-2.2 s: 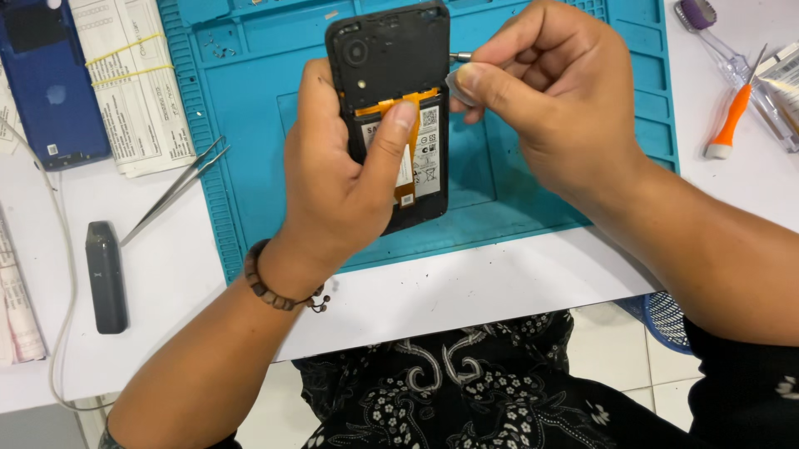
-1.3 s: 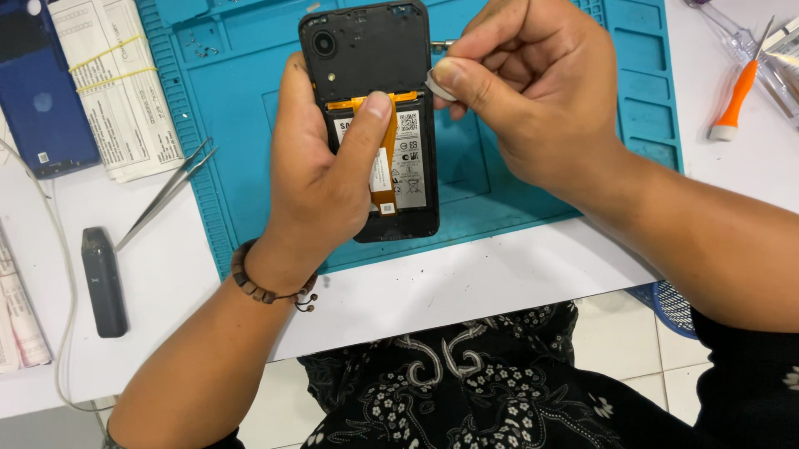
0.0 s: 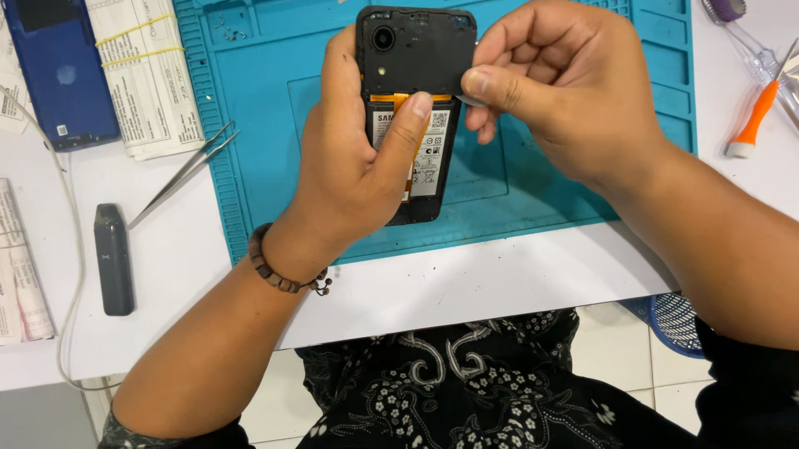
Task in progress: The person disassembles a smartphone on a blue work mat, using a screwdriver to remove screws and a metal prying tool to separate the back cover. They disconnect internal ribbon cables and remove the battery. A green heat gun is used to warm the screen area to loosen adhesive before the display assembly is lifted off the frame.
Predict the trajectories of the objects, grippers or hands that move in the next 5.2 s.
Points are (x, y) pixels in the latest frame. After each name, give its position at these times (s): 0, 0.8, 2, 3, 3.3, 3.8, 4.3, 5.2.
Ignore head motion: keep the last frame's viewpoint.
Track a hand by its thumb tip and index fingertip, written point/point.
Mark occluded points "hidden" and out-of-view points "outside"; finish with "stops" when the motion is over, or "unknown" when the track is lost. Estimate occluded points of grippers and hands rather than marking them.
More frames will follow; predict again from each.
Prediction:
black opened smartphone: (409, 117) (401, 110) (381, 171) (393, 170) (394, 170) stops
triangular metal prying pick: (472, 99) (483, 87) hidden hidden hidden (574, 20) stops
silver precision screwdriver: (483, 45) (483, 45) (526, 50) (513, 74) (516, 71) (493, 97) (504, 90) (503, 85)
black motherboard cover with camera lens: (417, 52) (408, 46) (436, 154) (442, 161) stops
left hand: (422, 104)/(398, 41) (412, 98)/(392, 34) (413, 186)/(408, 144) (438, 207)/(425, 138) (439, 209)/(424, 141) (436, 225)/(414, 145) stops
right hand: (464, 82)/(477, 77) (476, 77)/(493, 71) (572, 29)/(581, 20) (492, 62)/(522, 49) (499, 62)/(518, 53) (466, 108)/(501, 86) (478, 103)/(504, 79) (502, 100)/(506, 75)

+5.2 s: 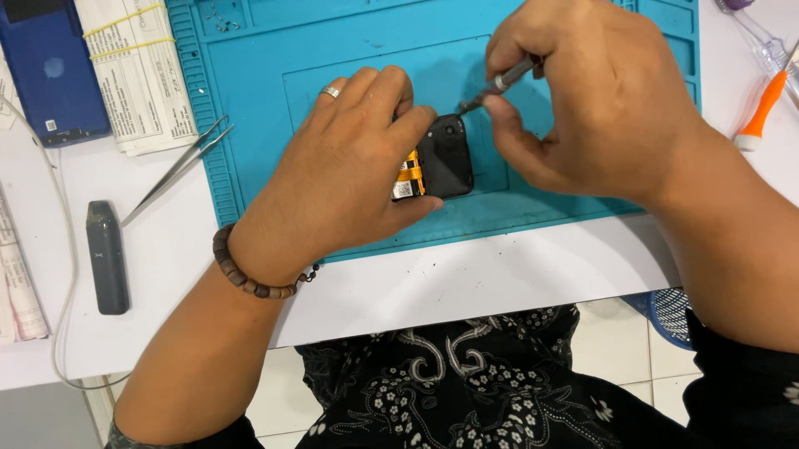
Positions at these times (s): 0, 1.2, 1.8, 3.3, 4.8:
black opened smartphone: (399, 166) (395, 165) (381, 169) (384, 172) (387, 164)
silver precision screwdriver: (507, 77) (516, 65) (529, 16) (500, 94) (500, 94)
black motherboard cover with camera lens: (447, 157) (445, 157) (442, 157) (460, 152) (499, 11)
left hand: (436, 216)/(419, 140) (445, 175)/(431, 119) (276, 31)/(252, 72) (441, 182)/(424, 191) (422, 215)/(397, 128)
right hand: (505, 94)/(509, 68) (480, 85)/(534, 49) (521, 5)/outside (481, 231)/(444, 114) (526, 9)/(554, 29)

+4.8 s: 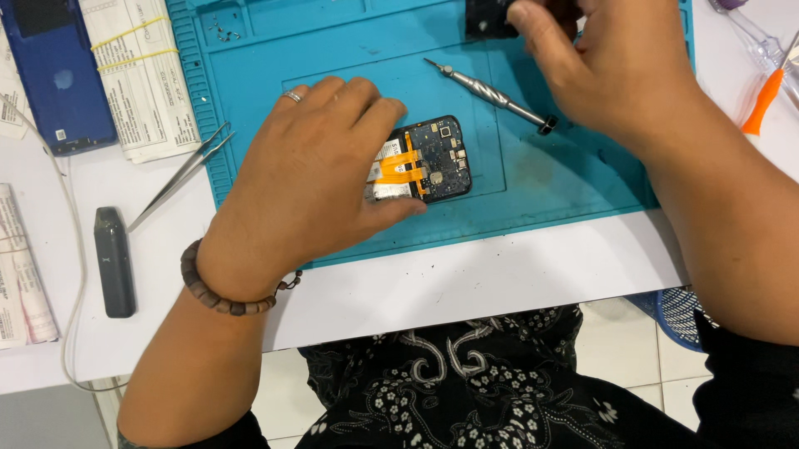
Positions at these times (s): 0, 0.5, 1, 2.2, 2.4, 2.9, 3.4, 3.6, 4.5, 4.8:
black opened smartphone: (385, 167) (383, 167) (390, 120) (419, 119) (429, 147) (410, 149) (411, 182) (416, 189) stops
black motherboard cover with camera lens: (493, 15) (502, 9) (498, 7) outside stops
left hand: (420, 217)/(394, 132) (412, 218)/(396, 148) (409, 140)/(385, 89) (436, 154)/(376, 34) (427, 220)/(450, 95) (413, 211)/(414, 103) (434, 243)/(442, 144) (436, 256)/(446, 151) (437, 262)/(443, 182) (437, 259)/(447, 167)
right hand: (519, 13)/(548, 32) (527, 2)/(559, 18) outside (471, 110)/(442, 89) (462, 131)/(439, 118) (492, 200)/(475, 158) (468, 264)/(452, 217) (482, 267)/(458, 218) (456, 284)/(440, 244) (466, 276)/(441, 232)

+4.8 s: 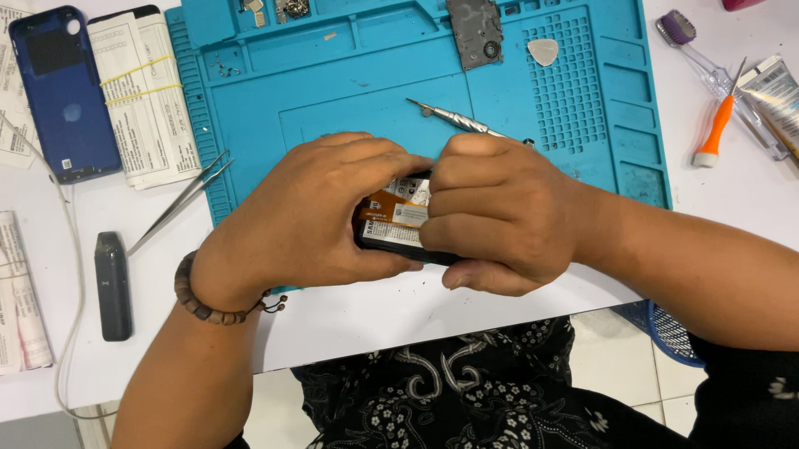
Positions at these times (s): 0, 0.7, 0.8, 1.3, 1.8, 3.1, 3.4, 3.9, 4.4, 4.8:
black opened smartphone: (402, 212) (402, 210) (403, 207) (390, 137) (386, 128) (388, 126) (392, 127) (390, 125) (401, 137) (398, 138)
triangular metal prying pick: (542, 51) (542, 51) (542, 51) (542, 51) (540, 49) (501, 77) (510, 88) (493, 100) (525, 116) (530, 122)
left hand: (427, 273)/(434, 186) (426, 266)/(431, 192) (428, 260)/(430, 170) (402, 180)/(397, 90) (404, 164)/(384, 81) (404, 158)/(407, 73) (396, 153)/(418, 81) (395, 153)/(419, 77) (422, 168)/(415, 88) (423, 169)/(419, 95)
right hand: (452, 286)/(429, 247) (441, 286)/(436, 253) (480, 265)/(452, 225) (576, 50)/(598, 35) (554, 58)/(592, 28) (504, 79)/(507, 89) (498, 91)/(509, 101) (496, 98)/(510, 112) (503, 125)/(515, 135) (492, 135)/(515, 142)

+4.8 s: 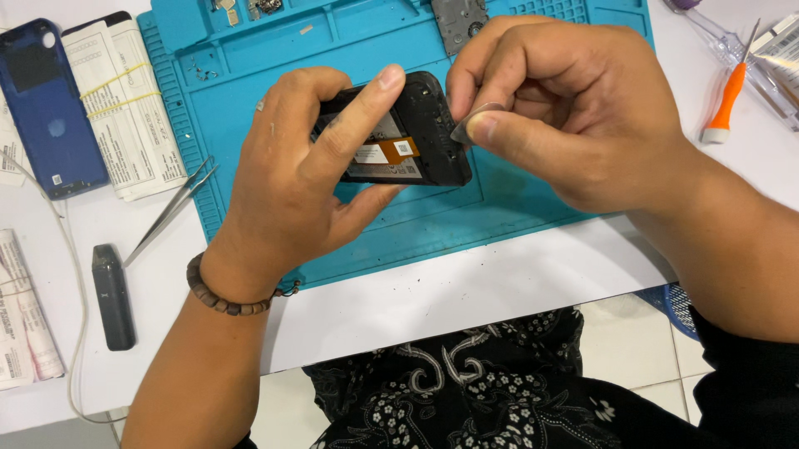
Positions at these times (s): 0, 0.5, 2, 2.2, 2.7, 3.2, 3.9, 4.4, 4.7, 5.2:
black opened smartphone: (375, 135) (374, 133) (372, 126) (371, 127) (356, 153) (365, 176) (377, 180) stops
triangular metal prying pick: (469, 127) (467, 122) (439, 110) (438, 111) hidden hidden hidden hidden (502, 39) hidden
silver precision screwdriver: (475, 125) (475, 125) (475, 125) (475, 125) (475, 125) (471, 64) (423, 92) (427, 101) (420, 111) (440, 95)
left hand: (406, 165)/(390, 88) (400, 157)/(401, 84) (395, 162)/(387, 70) (396, 162)/(386, 69) (377, 205)/(364, 111) (390, 237)/(382, 141) (399, 242)/(395, 140) stops
right hand: (470, 127)/(494, 134) (468, 121)/(489, 131) (429, 115)/(461, 125) (426, 114)/(461, 123) (513, 48)/(527, 23) (514, 72)/(525, 62) (458, 86)/(456, 36) (443, 95)/(448, 68) (424, 114)/(445, 87) (417, 130)/(469, 70)

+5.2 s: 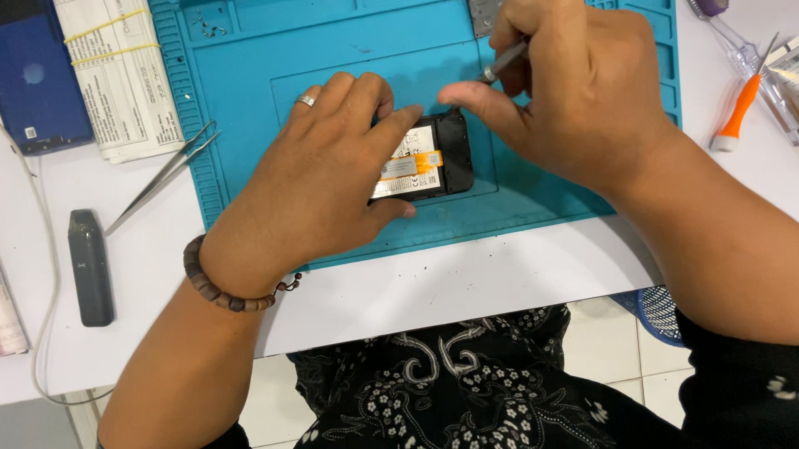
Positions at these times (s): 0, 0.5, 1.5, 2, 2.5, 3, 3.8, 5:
silver precision screwdriver: (499, 66) (495, 71) (495, 71) (497, 70) (499, 68) (497, 78) (519, 25) (462, 73)
left hand: (411, 225)/(415, 121) (410, 225)/(414, 122) (409, 225)/(413, 121) (409, 225)/(413, 120) (411, 226)/(414, 120) (439, 179)/(425, 119) (215, 32)/(213, 41) (418, 219)/(418, 125)
right hand: (441, 112)/(503, 52) (439, 118)/(500, 54) (447, 121)/(497, 57) (447, 110)/(500, 52) (445, 104)/(501, 53) (488, 99)/(492, 64) (496, 40)/(551, 32) (476, 202)/(447, 134)

